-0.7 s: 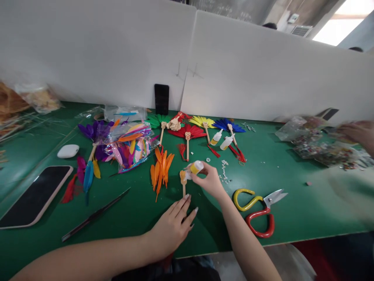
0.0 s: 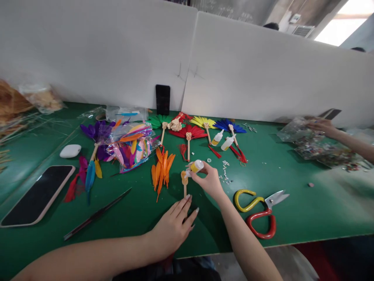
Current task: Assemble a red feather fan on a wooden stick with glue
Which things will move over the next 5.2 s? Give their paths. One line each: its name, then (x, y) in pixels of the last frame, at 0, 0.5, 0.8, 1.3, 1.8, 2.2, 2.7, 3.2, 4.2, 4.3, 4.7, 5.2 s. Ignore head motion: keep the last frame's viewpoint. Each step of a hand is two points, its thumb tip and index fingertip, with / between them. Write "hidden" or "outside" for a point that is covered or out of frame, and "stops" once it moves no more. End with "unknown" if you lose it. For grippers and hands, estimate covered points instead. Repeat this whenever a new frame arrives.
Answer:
left hand: (193, 224)/(198, 209) (193, 224)/(198, 209) (193, 224)/(198, 209) (193, 224)/(198, 209) (193, 224)/(198, 209) (193, 224)/(198, 210) (193, 223)/(198, 209) (193, 224)/(198, 209) (189, 207)/(197, 194) (186, 183)/(189, 167) (199, 177)/(206, 160) (198, 171)/(203, 155)
right hand: (192, 171)/(191, 165) (194, 166)/(195, 160) (193, 167)/(194, 161) (191, 172)/(191, 166) (187, 170)/(187, 163) (189, 168)/(190, 163) (189, 169)/(190, 162) (190, 170)/(190, 163) (192, 167)/(193, 157) (190, 169)/(190, 161) (190, 172)/(186, 163) (192, 168)/(185, 159)

